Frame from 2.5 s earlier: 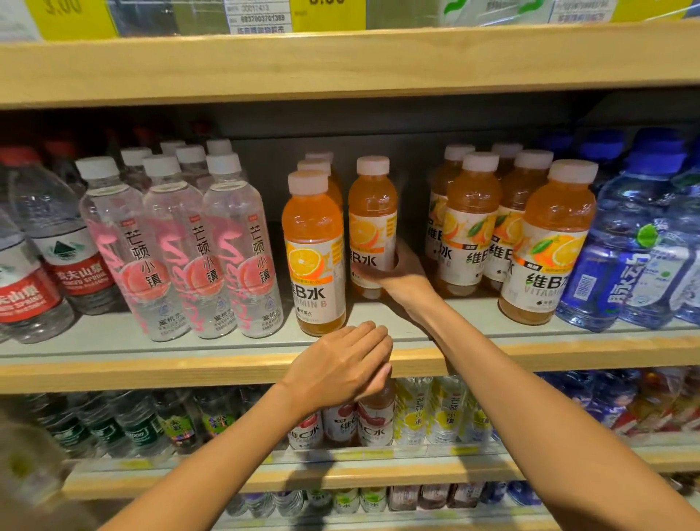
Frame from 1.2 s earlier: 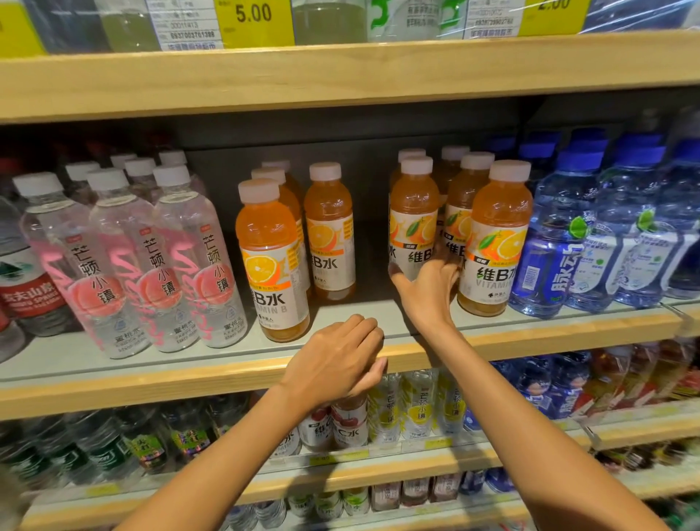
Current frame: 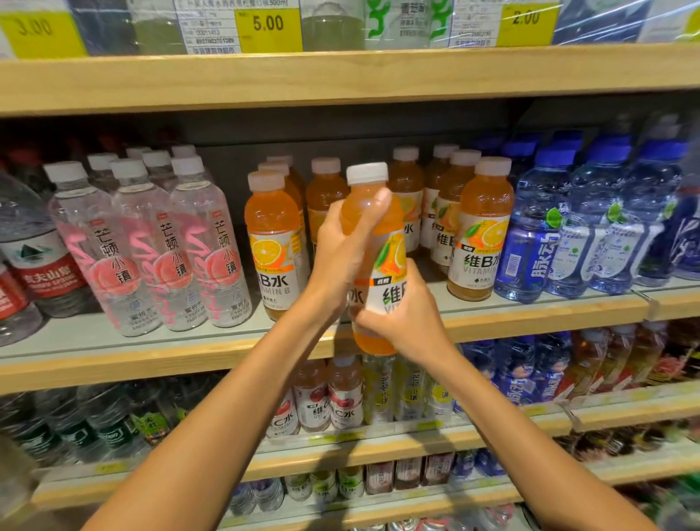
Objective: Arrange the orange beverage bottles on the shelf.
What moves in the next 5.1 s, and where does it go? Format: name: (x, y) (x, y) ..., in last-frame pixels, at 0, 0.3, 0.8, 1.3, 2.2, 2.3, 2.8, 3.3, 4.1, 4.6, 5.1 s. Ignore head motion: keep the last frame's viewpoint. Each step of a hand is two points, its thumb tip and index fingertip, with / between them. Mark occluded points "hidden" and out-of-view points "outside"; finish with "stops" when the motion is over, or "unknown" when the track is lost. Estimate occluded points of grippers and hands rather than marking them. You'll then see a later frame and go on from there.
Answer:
orange vitamin B drink bottle: (374, 261) (359, 271) (354, 283) (367, 266) (365, 278) (373, 273) (365, 273) (360, 298) (352, 246) (327, 236) (323, 224)
left hand: (385, 197)/(377, 199) (379, 213)/(367, 209) (347, 206)/(391, 212) (389, 207)/(369, 207) (366, 213)/(389, 221) (366, 207)/(369, 217) (383, 213)/(372, 210) (361, 227)/(399, 226) (323, 341)/(328, 322) stops
right hand: (350, 312)/(377, 274) (338, 318)/(354, 281) (351, 329)/(324, 314) (348, 320)/(380, 288) (347, 327)/(347, 303) (349, 319)/(358, 293) (345, 325)/(370, 291) (349, 358)/(336, 329) (335, 289)/(356, 256) (315, 282)/(342, 250) (312, 271)/(337, 243)

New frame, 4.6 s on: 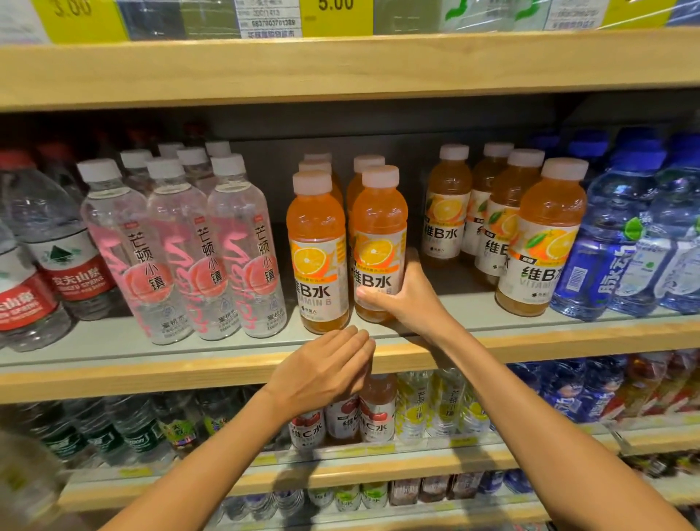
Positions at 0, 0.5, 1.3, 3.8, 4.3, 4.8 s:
orange vitamin B drink bottle: (377, 245) (368, 232) (403, 208) stops
orange vitamin B drink bottle: (446, 205) (446, 205) (435, 203) (450, 267) (458, 273) (454, 283)
left hand: (368, 360)/(371, 337) (367, 358)/(370, 336) (442, 351)/(421, 332) (472, 204)/(442, 205) (482, 203)/(469, 191) (475, 215)/(477, 213)
right hand: (355, 291)/(383, 257) (351, 278)/(376, 248) (419, 245)/(460, 229) (425, 325)/(455, 295) (492, 318)/(416, 303) (440, 338)/(411, 308)

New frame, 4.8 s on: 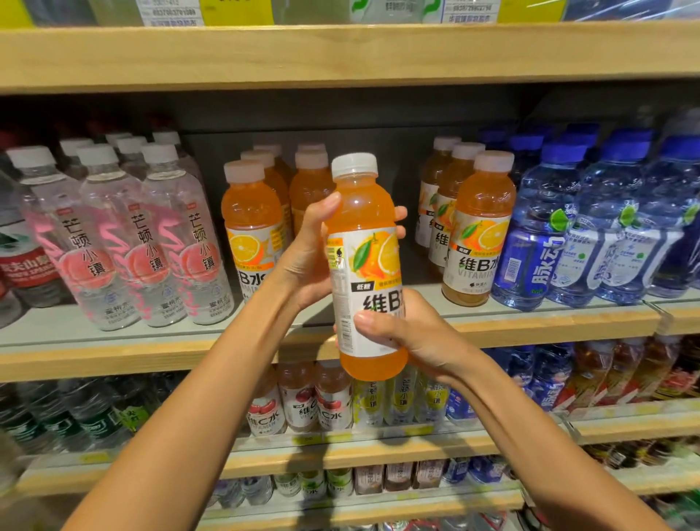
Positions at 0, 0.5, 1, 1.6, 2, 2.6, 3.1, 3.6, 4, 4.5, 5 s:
orange vitamin B drink bottle: (365, 268) (364, 266) (355, 286) (353, 249) (316, 240) (311, 239) (317, 235) stops
orange vitamin B drink bottle: (478, 230) (478, 230) (478, 230) (478, 230) (478, 230) (478, 230) (478, 230) (466, 230) (449, 230) (426, 256) (393, 281)
left hand: (365, 201)/(396, 202) (390, 205)/(370, 199) (351, 211)/(395, 201) (308, 331)/(308, 324) (303, 350)/(311, 326) (306, 345)/(311, 324) (409, 335)/(397, 322) (408, 334)/(395, 321) (407, 334)/(394, 321) (407, 221)/(421, 222) (413, 214)/(401, 214)
right hand: (351, 321)/(338, 295) (338, 319)/(370, 292) (346, 358)/(327, 317) (335, 298)/(352, 260) (303, 285)/(333, 257) (298, 281)/(330, 253) (462, 270)/(504, 250) (446, 267)/(484, 251) (416, 258)/(462, 247) (394, 303)/(422, 260) (368, 333)/(385, 284)

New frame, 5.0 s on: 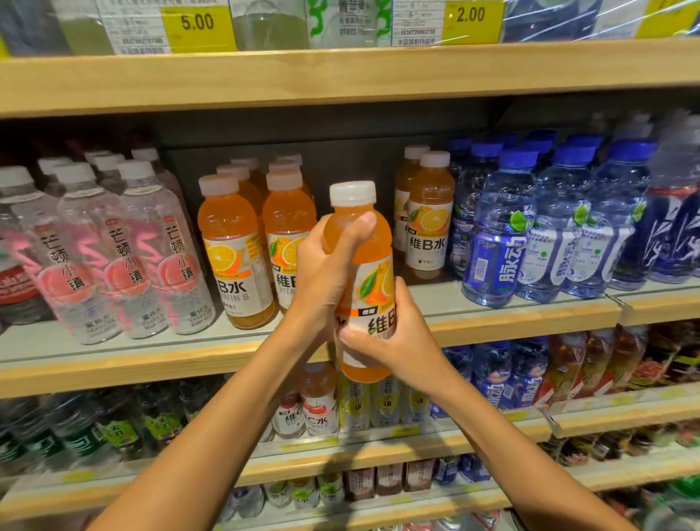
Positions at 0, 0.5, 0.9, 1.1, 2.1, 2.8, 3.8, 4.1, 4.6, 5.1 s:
orange vitamin B drink bottle: (361, 282) (346, 284) (362, 266) (356, 267) (362, 275) (364, 275) (360, 228) (344, 217) (349, 212) (349, 212)
left hand: (374, 219)/(367, 220) (334, 196)/(390, 209) (339, 198)/(351, 206) (377, 211)/(347, 204) (382, 221)/(363, 212) (364, 215)/(393, 202) (369, 335)/(361, 322) (370, 337)/(362, 321) (371, 336)/(362, 324) (393, 338)/(379, 322)
right hand: (339, 334)/(357, 287) (356, 321)/(309, 332) (348, 319)/(357, 290) (339, 322)/(367, 294) (343, 330)/(355, 305) (371, 335)/(339, 309) (349, 272)/(351, 266) (331, 261)/(350, 231) (373, 255)/(389, 243) (409, 261)/(442, 251)

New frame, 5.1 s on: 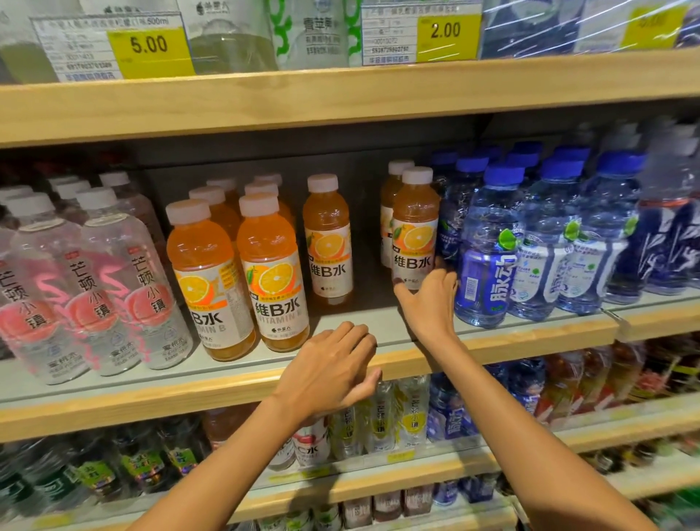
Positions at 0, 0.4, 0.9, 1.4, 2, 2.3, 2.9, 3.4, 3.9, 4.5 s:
orange vitamin B drink bottle: (415, 231) (403, 231) (413, 238) (381, 296) (348, 311) (342, 322) (361, 310) (355, 316) (364, 309) (361, 319)
left hand: (381, 365)/(367, 347) (380, 367)/(366, 349) (381, 360)/(366, 346) (358, 233)/(386, 254) (351, 232)/(369, 239) (324, 244)/(373, 242) (372, 236)/(352, 232) (345, 239)/(372, 234) (339, 234)/(357, 238) (363, 239)/(368, 244)
right hand: (397, 280)/(431, 268) (379, 270)/(414, 257) (383, 274)/(412, 264) (357, 358)/(364, 323) (382, 335)/(309, 354) (342, 378)/(307, 363) (334, 371)/(366, 346) (379, 334)/(316, 353) (378, 334)/(357, 321) (391, 328)/(350, 322)

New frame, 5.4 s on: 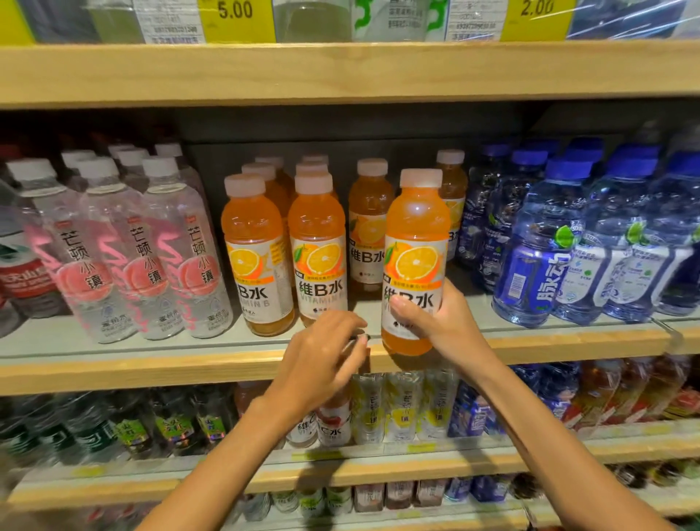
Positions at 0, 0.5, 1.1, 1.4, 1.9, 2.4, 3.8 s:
orange vitamin B drink bottle: (415, 263) (378, 243) (369, 232) (365, 232) (365, 232) (365, 232) hidden
orange vitamin B drink bottle: (452, 199) (452, 199) (452, 199) (445, 207) (435, 208) (429, 209) (408, 273)
left hand: (364, 333)/(363, 326) (370, 354)/(368, 334) (375, 350)/(369, 338) (433, 353)/(417, 334) (432, 355)/(417, 333) (433, 356)/(418, 331) (402, 187)/(434, 197)
right hand: (390, 299)/(398, 275) (353, 278)/(358, 261) (357, 273)/(374, 252) (424, 256)/(443, 239) (416, 248)/(449, 232) (405, 251)/(439, 234) (431, 318)/(363, 314)

